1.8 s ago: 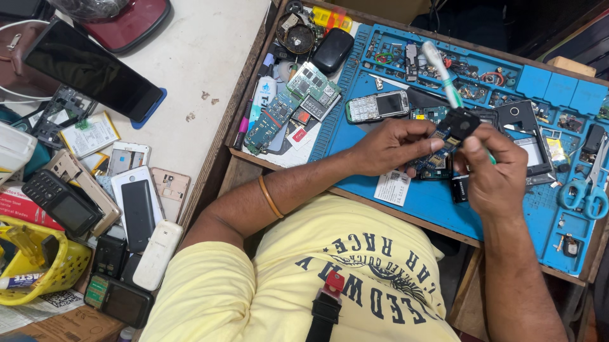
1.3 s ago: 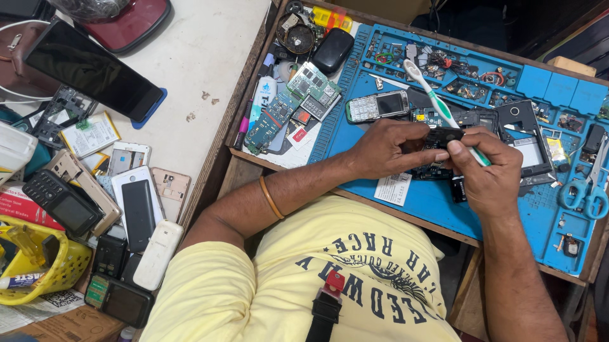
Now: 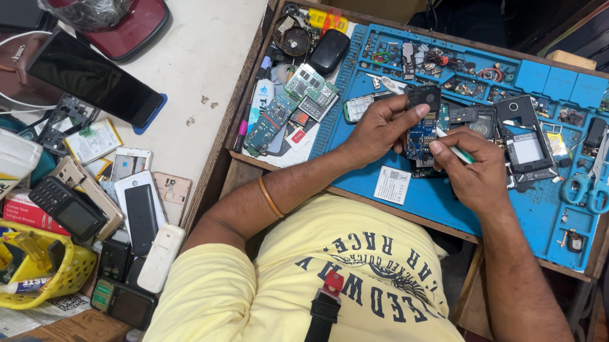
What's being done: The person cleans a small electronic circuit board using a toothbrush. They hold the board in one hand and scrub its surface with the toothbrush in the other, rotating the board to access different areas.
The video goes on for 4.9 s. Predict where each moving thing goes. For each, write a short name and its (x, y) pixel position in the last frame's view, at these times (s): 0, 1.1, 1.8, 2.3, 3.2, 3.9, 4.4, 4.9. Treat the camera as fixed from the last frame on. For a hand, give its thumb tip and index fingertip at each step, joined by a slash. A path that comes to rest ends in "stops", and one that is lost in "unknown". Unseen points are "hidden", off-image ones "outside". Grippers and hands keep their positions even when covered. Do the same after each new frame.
blue circuit board: (422, 125) (456, 127) (456, 129) (454, 129) (462, 132) (459, 129) (457, 125) (457, 121)
white and green toothbrush: (442, 136) (479, 86) (469, 94) (470, 93) (480, 87) (478, 89) (474, 90) (471, 91)
left hand: (422, 110)/(422, 123) (427, 130)/(429, 135) (435, 141)/(431, 147) (432, 136)/(435, 143) (436, 155)/(441, 150) (432, 146)/(443, 129) (434, 144)/(430, 121) (432, 137)/(433, 121)
right hand: (433, 147)/(433, 149) (502, 121)/(484, 131) (475, 129)/(471, 142) (479, 130)/(470, 141) (484, 127)/(478, 142) (483, 126)/(475, 139) (477, 127)/(471, 140) (475, 128)/(470, 140)

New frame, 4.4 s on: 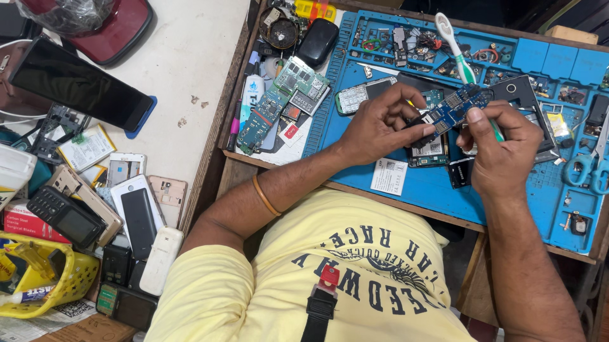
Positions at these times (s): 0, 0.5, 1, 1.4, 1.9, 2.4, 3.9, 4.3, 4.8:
blue circuit board: (451, 111) (451, 108) (430, 129) (419, 141) (420, 129) (425, 129) (429, 101) (428, 95) (435, 90)
white and green toothbrush: (467, 74) (465, 75) (439, 89) (428, 103) (425, 101) (432, 103) (445, 115) (444, 115) (449, 110)
left hand: (428, 132)/(423, 109) (426, 125)/(426, 109) (421, 119)/(423, 102) (420, 116)/(426, 111) (410, 102)/(418, 98) (420, 118)/(425, 92) (421, 122)/(415, 66) (418, 117)/(410, 61) (419, 119)/(413, 59)
right hand: (473, 112)/(466, 126) (470, 114)/(466, 126) (452, 125)/(449, 127) (435, 134)/(440, 135) (433, 133)/(435, 136) (439, 131)/(439, 130) (435, 136)/(438, 135) (432, 138)/(436, 131) (438, 131)/(443, 126)

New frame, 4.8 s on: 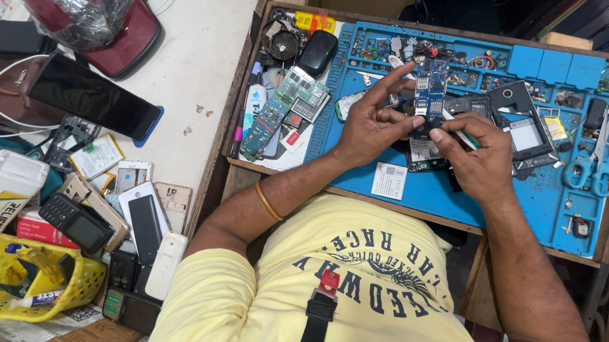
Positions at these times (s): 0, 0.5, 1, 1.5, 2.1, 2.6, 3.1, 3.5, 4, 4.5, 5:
blue circuit board: (430, 95) (416, 82) (399, 97) (398, 90) (402, 85) (397, 90) (417, 110) (411, 110) (399, 100) (405, 124) (413, 154)
white and green toothbrush: (445, 114) (492, 73) (482, 96) (456, 99) (475, 97) (550, 92) (522, 91) (449, 124) stops
orange precision screwdriver: hidden hidden hidden hidden hidden (502, 156) (502, 156) (502, 156) (500, 155) (480, 144) (461, 147)
left hand: (416, 123)/(408, 65) (403, 102)/(390, 55) (394, 89)/(402, 82) (406, 100)/(398, 63) (397, 97)/(394, 71) (385, 90)/(377, 64) (406, 108)/(404, 93) (401, 108)/(400, 88) (385, 95)/(382, 73) (400, 118)/(405, 108) (410, 134)/(423, 134)
right hand: (435, 135)/(440, 130) (490, 112)/(476, 110) (477, 128)/(485, 92) (457, 126)/(460, 100) (492, 117)/(493, 103) (550, 107)/(559, 84) (526, 121)/(509, 116) (500, 123)/(502, 116) (503, 177)/(504, 159) (475, 189)/(490, 163) (456, 151)/(463, 143)

